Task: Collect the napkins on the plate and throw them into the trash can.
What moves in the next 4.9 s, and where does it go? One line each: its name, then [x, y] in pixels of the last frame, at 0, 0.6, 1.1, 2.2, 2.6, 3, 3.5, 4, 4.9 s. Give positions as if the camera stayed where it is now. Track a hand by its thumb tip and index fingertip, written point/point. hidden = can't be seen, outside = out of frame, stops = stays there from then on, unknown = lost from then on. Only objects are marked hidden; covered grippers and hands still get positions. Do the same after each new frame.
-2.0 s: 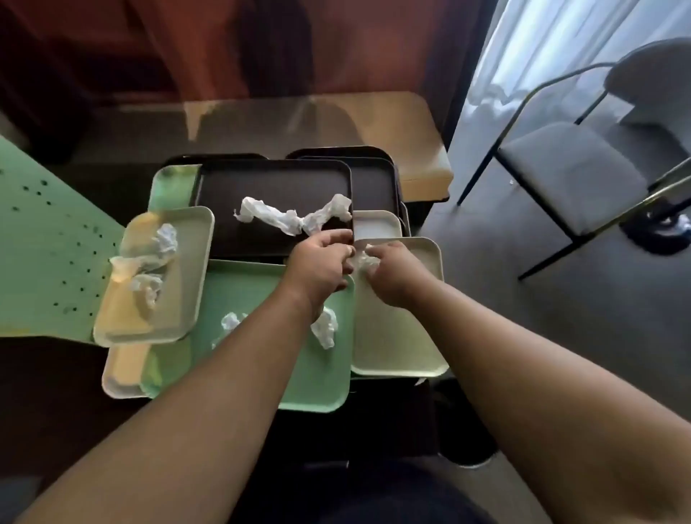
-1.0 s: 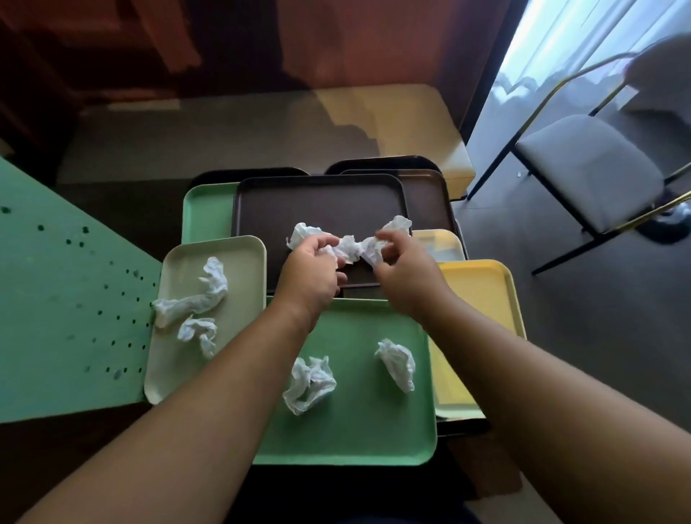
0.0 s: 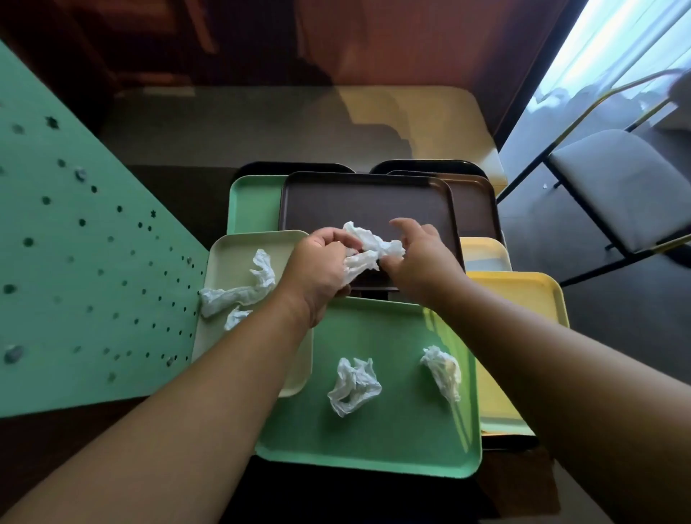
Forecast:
long crumpled white napkin: [368, 244] [309, 228] [273, 264] hidden hidden hidden hidden hidden hidden
long twisted white napkin: [244, 290] [256, 263] [242, 268] [293, 318] [413, 344] [458, 347] outside hidden hidden
balled-up white napkin: [354, 386] [354, 386] [354, 386] [359, 363] [437, 380] [491, 354] hidden hidden hidden
left hand: [338, 255]/[361, 248] [271, 274]/[245, 234] [247, 271]/[248, 280] [303, 322]/[293, 334] [423, 355]/[418, 354] [468, 335]/[470, 344] outside unknown
right hand: [383, 252]/[392, 221] [324, 254]/[332, 265] [297, 269]/[281, 274] [349, 359]/[358, 349] [434, 386]/[433, 362] [472, 353]/[475, 341] outside unknown

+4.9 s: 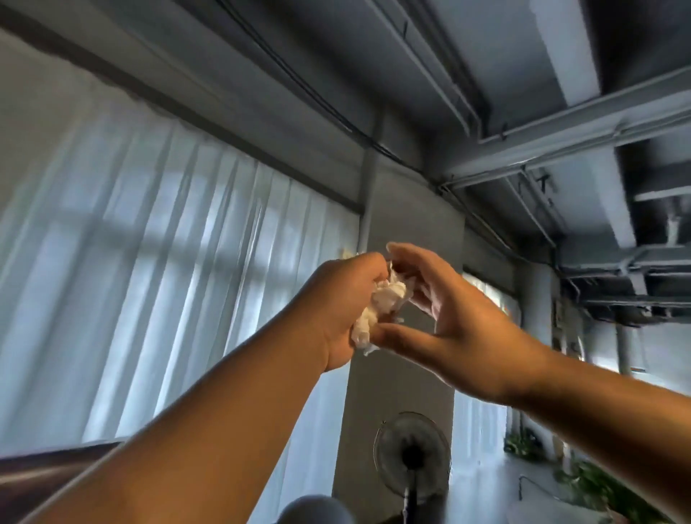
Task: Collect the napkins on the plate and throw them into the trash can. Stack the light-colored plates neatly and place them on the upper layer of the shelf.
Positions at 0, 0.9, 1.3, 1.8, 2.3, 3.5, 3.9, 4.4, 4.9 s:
long twisted white napkin: [380, 306] outside hidden hidden hidden hidden hidden hidden hidden
left hand: [379, 273]/[398, 283] outside unknown
right hand: [368, 337]/[377, 254] outside unknown

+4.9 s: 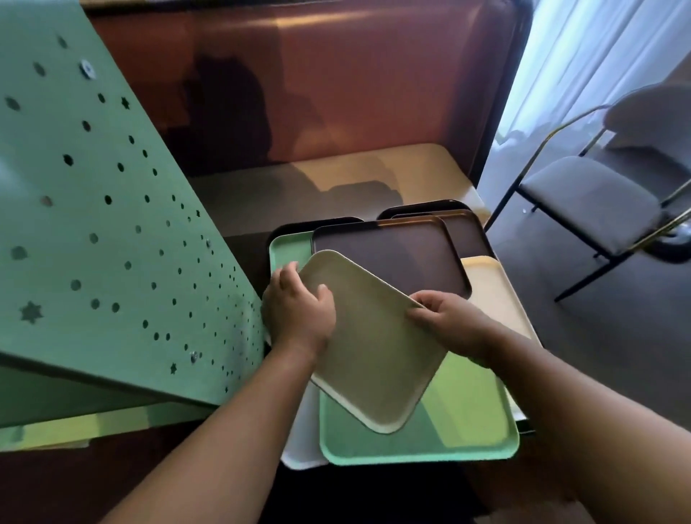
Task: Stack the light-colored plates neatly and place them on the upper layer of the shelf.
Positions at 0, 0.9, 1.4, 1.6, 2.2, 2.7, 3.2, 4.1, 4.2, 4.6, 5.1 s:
small beige tray: [362, 340] [414, 392] [415, 319] [409, 280] [393, 272] [406, 271] [457, 264] [458, 322] [456, 320] [465, 318] [466, 321]
green tray: [432, 405] [433, 390] [432, 314] [423, 274] [397, 259] [422, 263] [498, 269] [516, 343] [514, 343] [509, 338] [501, 335]
dark brown tray: [394, 259] [394, 259] [394, 259] hidden hidden hidden [589, 268] hidden hidden hidden hidden
left hand: [320, 286]/[296, 267] [352, 373]/[317, 359] [352, 304]/[319, 296] [349, 275]/[310, 266] [339, 271]/[309, 255] [352, 259]/[319, 242] [423, 264]/[417, 278] [416, 317]/[426, 308] [413, 320]/[423, 311] [430, 338]/[431, 315] [437, 321]/[406, 307]
right hand: [407, 310]/[401, 318] [493, 378]/[506, 350] [492, 306]/[488, 298] [482, 267]/[476, 266] [451, 255]/[462, 244] [462, 264]/[468, 263] [529, 276]/[534, 281] [546, 323]/[537, 334] [542, 319]/[543, 334] [547, 329]/[532, 323] [533, 323]/[528, 324]

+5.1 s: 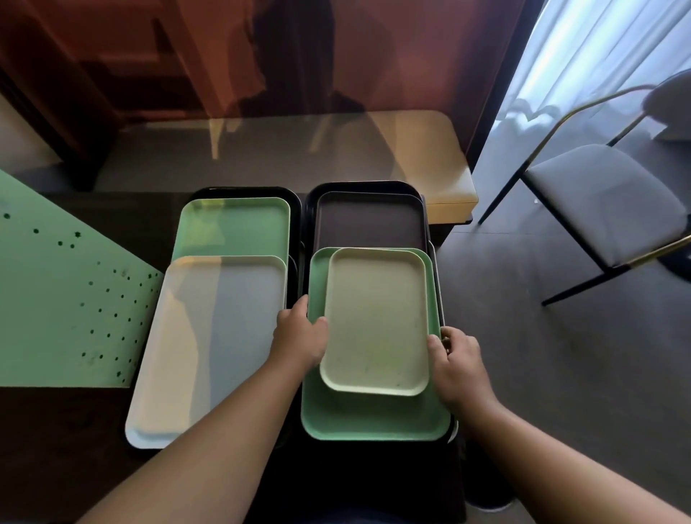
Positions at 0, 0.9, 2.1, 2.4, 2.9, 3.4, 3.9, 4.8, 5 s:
small beige tray: [376, 320] [377, 241] [256, 300] [237, 323] [230, 322] [230, 315] [238, 258] [235, 262] [231, 253]
green tray: [375, 346] [376, 264] [250, 331] [231, 355] [225, 353] [224, 346] [232, 282] [232, 289] [228, 281]
left hand: [322, 317]/[303, 296] [337, 247]/[322, 238] [214, 294]/[206, 316] [190, 330]/[185, 343] [181, 328]/[171, 333] [182, 323]/[165, 323] [182, 243]/[178, 260] [180, 251]/[174, 266] [172, 240]/[164, 256]
right hand: [429, 336]/[433, 336] [419, 257]/[422, 260] [303, 328]/[311, 316] [281, 350]/[286, 337] [260, 339]/[280, 332] [273, 328]/[278, 320] [279, 275]/[284, 267] [278, 269]/[279, 272] [276, 263]/[275, 261]

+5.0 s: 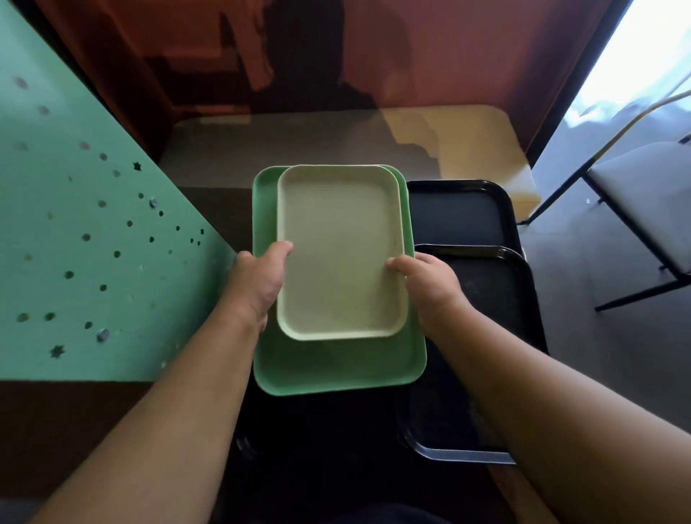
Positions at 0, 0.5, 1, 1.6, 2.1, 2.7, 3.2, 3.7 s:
small beige tray: [341, 252] [472, 281] [542, 309] [529, 334] [537, 344] [537, 343] [533, 335] [535, 323]
green tray: [338, 281] [464, 282] [548, 249] [537, 290] [535, 299] [536, 293] [534, 282] [537, 248]
dark brown tray: hidden hidden [554, 212] [537, 272] [535, 275] [536, 266] [534, 254] hidden
white tray: hidden hidden [550, 222] [537, 264] [535, 265] [535, 257] [534, 246] hidden
dark brown tray: hidden hidden [552, 206] [538, 251] [535, 255] [536, 246] [534, 236] hidden
white tray: hidden hidden [580, 204] [558, 247] [552, 251] [551, 240] [547, 231] hidden
green tray: hidden [470, 132] [551, 183] [538, 230] [534, 235] [531, 225] [531, 217] [545, 163]
left hand: [288, 238]/[266, 252] [451, 297]/[418, 261] [494, 326]/[505, 274] [487, 343]/[486, 300] [503, 350]/[454, 292] [497, 345]/[458, 279] [491, 343]/[464, 279] [482, 305]/[479, 268]
right hand: [390, 264]/[386, 261] [546, 294]/[557, 253] [621, 316]/[668, 274] [607, 342]/[643, 308] [603, 338]/[614, 299] [604, 335]/[607, 297] [609, 339]/[602, 288] [609, 319]/[606, 272]

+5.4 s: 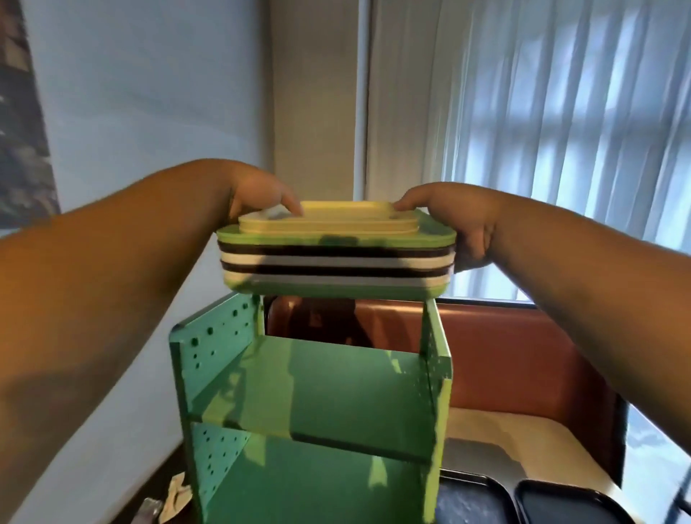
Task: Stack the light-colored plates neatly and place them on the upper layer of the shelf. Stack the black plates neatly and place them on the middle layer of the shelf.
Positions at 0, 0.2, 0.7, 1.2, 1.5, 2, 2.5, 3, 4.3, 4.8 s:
small beige tray: [333, 216] [307, 262] [322, 320] [328, 356] [326, 361] [360, 392] hidden hidden hidden hidden
green tray: [336, 238] [309, 297] [324, 350] [334, 400] [330, 405] [376, 397] hidden hidden hidden hidden
dark brown tray: [336, 251] [310, 312] [326, 360] [335, 414] [332, 418] hidden hidden hidden hidden hidden
white tray: [336, 260] [310, 321] [326, 369] [334, 422] [332, 425] hidden hidden hidden hidden hidden
dark brown tray: [336, 271] [310, 329] [325, 378] [334, 430] [332, 432] hidden hidden hidden hidden hidden
white tray: [336, 281] [309, 338] [325, 387] [334, 437] [332, 440] hidden hidden hidden hidden hidden
green tray: [336, 291] [309, 346] [324, 397] [334, 446] [332, 448] hidden hidden hidden hidden hidden
black tray: [572, 506] [572, 506] [572, 506] [572, 506] [572, 506] [572, 506] [572, 506] [572, 506] [566, 491] [583, 480]
left hand: [303, 219]/[287, 239] [292, 253]/[276, 248] [295, 312]/[286, 310] [299, 325]/[295, 326] [307, 306]/[303, 309] [469, 220]/[467, 228] [581, 406]/[564, 370] outside outside outside
right hand: [392, 216]/[397, 236] [360, 273]/[371, 273] [368, 316]/[363, 321] [364, 356]/[364, 357] [348, 340]/[354, 333] [490, 263]/[476, 243] [629, 435]/[619, 417] outside outside outside

